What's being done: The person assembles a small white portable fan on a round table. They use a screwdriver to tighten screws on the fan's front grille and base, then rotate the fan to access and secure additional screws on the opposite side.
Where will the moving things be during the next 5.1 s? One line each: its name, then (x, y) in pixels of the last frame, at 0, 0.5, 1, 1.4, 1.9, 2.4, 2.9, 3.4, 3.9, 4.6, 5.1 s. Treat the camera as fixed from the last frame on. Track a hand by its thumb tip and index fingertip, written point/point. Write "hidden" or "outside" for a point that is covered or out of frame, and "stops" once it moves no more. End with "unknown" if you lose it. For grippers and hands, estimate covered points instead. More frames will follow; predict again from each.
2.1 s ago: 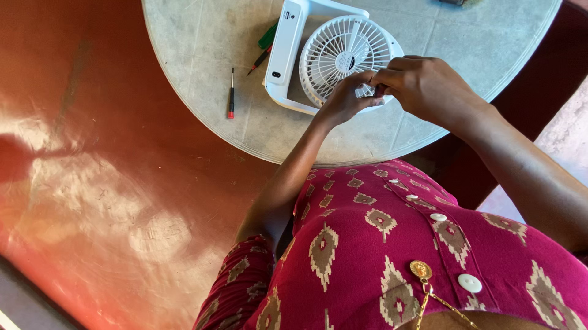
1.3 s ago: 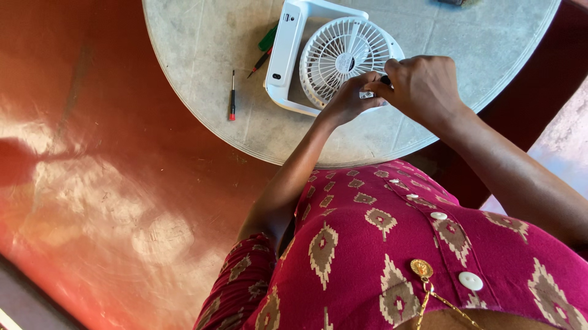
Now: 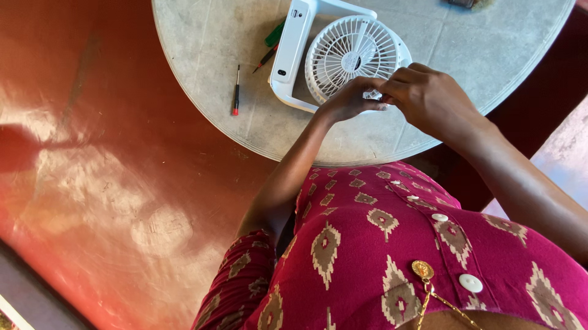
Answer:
small white portable fan: (342, 60) (342, 60) (342, 60) (337, 61) (340, 59) (344, 59) (343, 62) (344, 62) (343, 57) (371, 70) (370, 78)
large screwdriver with red and black handle: (384, 97) (394, 91) (388, 99) (378, 83) (380, 85) (386, 95) (384, 102) (387, 100) (387, 88) (431, 106) (453, 103)
left hand: (385, 110)/(390, 97) (388, 109)/(392, 95) (390, 106)/(387, 94) (385, 101)/(383, 88) (386, 103)/(384, 91) (386, 110)/(388, 96) (385, 111)/(384, 101) (388, 108)/(388, 99) (391, 103)/(393, 88) (366, 110)/(367, 92) (362, 125)/(370, 100)
right hand: (385, 100)/(381, 90) (379, 101)/(393, 74) (379, 109)/(379, 85) (373, 86)/(397, 85) (373, 90)/(396, 83) (382, 101)/(395, 89) (388, 99)/(380, 89) (381, 102)/(378, 81) (381, 90)/(413, 97) (429, 112)/(440, 102) (458, 116)/(468, 98)

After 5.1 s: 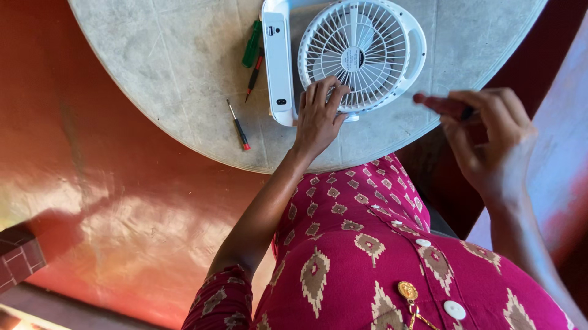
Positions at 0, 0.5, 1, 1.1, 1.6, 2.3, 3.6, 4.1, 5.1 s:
large screwdriver with red and black handle: (439, 105) (392, 133) (387, 133) (385, 133) (379, 128) (389, 124) (381, 118) (387, 111) (391, 117)
left hand: (347, 116)/(347, 90) (349, 117)/(349, 93) (350, 120)/(349, 96) (349, 120)/(349, 97) (348, 122)/(349, 98) (390, 125)/(394, 114) (380, 121)/(379, 111) (382, 121)/(380, 107) (387, 123)/(387, 112)
right hand: (448, 119)/(457, 98) (395, 148)/(401, 128) (388, 146)/(393, 127) (385, 145)/(390, 130) (369, 137)/(397, 140) (387, 132)/(392, 120) (383, 128)/(403, 128) (383, 123)/(416, 128) (386, 128)/(424, 136)

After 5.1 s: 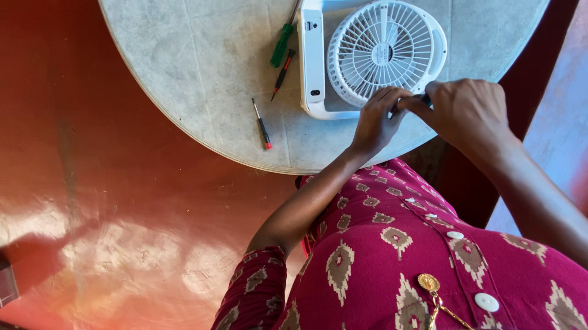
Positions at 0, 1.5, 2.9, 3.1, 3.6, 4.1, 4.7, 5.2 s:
large screwdriver with red and black handle: (415, 100) (405, 93) (405, 90) (404, 86) (404, 94) (404, 90) (404, 88) (399, 95)
left hand: (409, 109)/(410, 97) (406, 100)/(403, 88) (396, 101)/(405, 87) (394, 102)/(403, 86) (398, 105)/(405, 90) (396, 106)/(405, 93) (393, 104)/(403, 93) (394, 107)/(400, 95)
right hand: (411, 110)/(448, 115) (410, 113)/(407, 97) (405, 97)/(402, 89) (397, 88)/(426, 91) (409, 100)/(400, 91) (402, 106)/(404, 67) (402, 97)/(427, 93) (401, 96)/(412, 89)

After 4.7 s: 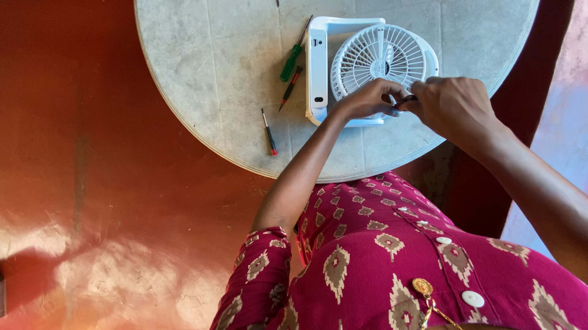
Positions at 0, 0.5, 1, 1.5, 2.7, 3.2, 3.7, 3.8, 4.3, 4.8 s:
small white portable fan: (370, 70) (372, 70) (372, 68) (372, 71) (376, 85) (354, 95) (355, 107) (354, 108) (353, 116) (357, 117)
large screwdriver with red and black handle: (407, 101) (403, 106) (401, 106) (415, 99) (484, 104) (481, 104) (446, 105) (443, 105) (439, 109) (424, 110)
left hand: (397, 117)/(406, 107) (398, 120)/(403, 108) (400, 117)/(405, 109) (400, 111)/(408, 85) (347, 114)/(310, 98) (352, 165)/(336, 139) (366, 169)/(353, 148) (366, 171)/(353, 150) (369, 182)/(351, 162) (376, 183)/(355, 164)
right hand: (405, 108)/(429, 106) (405, 107)/(415, 101) (409, 111)/(399, 97) (405, 105)/(422, 101) (508, 107)/(509, 105) (497, 113)/(508, 104) (451, 120)/(461, 100) (447, 121)/(457, 101) (443, 121)/(449, 103) (422, 123)/(426, 107)

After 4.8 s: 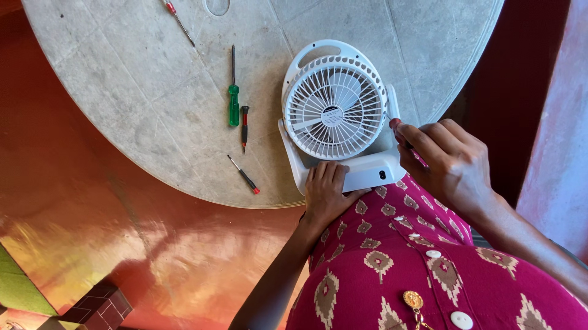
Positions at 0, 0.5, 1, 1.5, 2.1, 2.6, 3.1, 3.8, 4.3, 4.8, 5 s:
large screwdriver with red and black handle: (398, 129) (400, 126) (393, 137) (392, 129) (384, 123) (390, 124) (392, 112) (385, 122) (384, 120) (381, 127) (380, 101)
left hand: (369, 192)/(343, 173) (372, 162)/(358, 142) (404, 135)/(408, 114) (394, 124)/(400, 107) (392, 113)/(394, 98) (389, 115)/(389, 99) (394, 116)/(395, 101) (390, 118)/(393, 103) (389, 117)/(392, 100) stops
right hand: (398, 145)/(399, 128) (383, 134)/(420, 137) (402, 148)/(403, 136) (408, 139)/(397, 129) (387, 125)/(396, 119) (385, 142)/(398, 108) (386, 137)/(401, 99) (387, 131)/(398, 121) (379, 130)/(401, 116) (379, 137)/(388, 121) (381, 110)/(419, 108)

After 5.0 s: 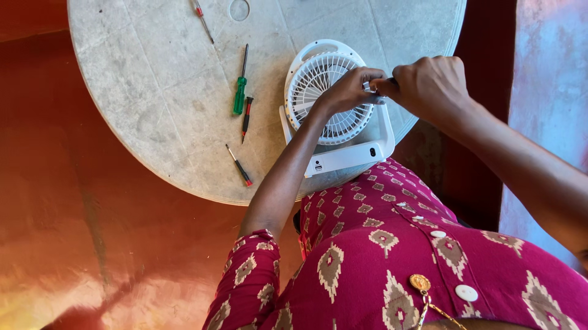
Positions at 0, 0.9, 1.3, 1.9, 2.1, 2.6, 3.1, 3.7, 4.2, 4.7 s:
large screwdriver with red and black handle: (380, 85) (383, 85) (377, 89) (384, 84) (379, 88) (380, 85) (376, 87) (379, 88) (400, 99) (396, 118)
left hand: (385, 106)/(387, 94) (383, 105)/(383, 95) (385, 107)/(387, 94) (385, 103)/(383, 91) (385, 110)/(384, 96) (386, 101)/(388, 83) (388, 102)/(388, 88) (385, 103)/(387, 89) (364, 95)/(368, 71) (363, 95)/(370, 74)
right hand: (381, 91)/(411, 91) (384, 92)/(400, 86) (380, 90)/(381, 83) (378, 87)/(397, 83) (375, 91)/(405, 91) (381, 83)/(400, 75) (377, 84)/(401, 79) (388, 88)/(396, 82) (406, 99)/(409, 87) (402, 125)/(403, 111)

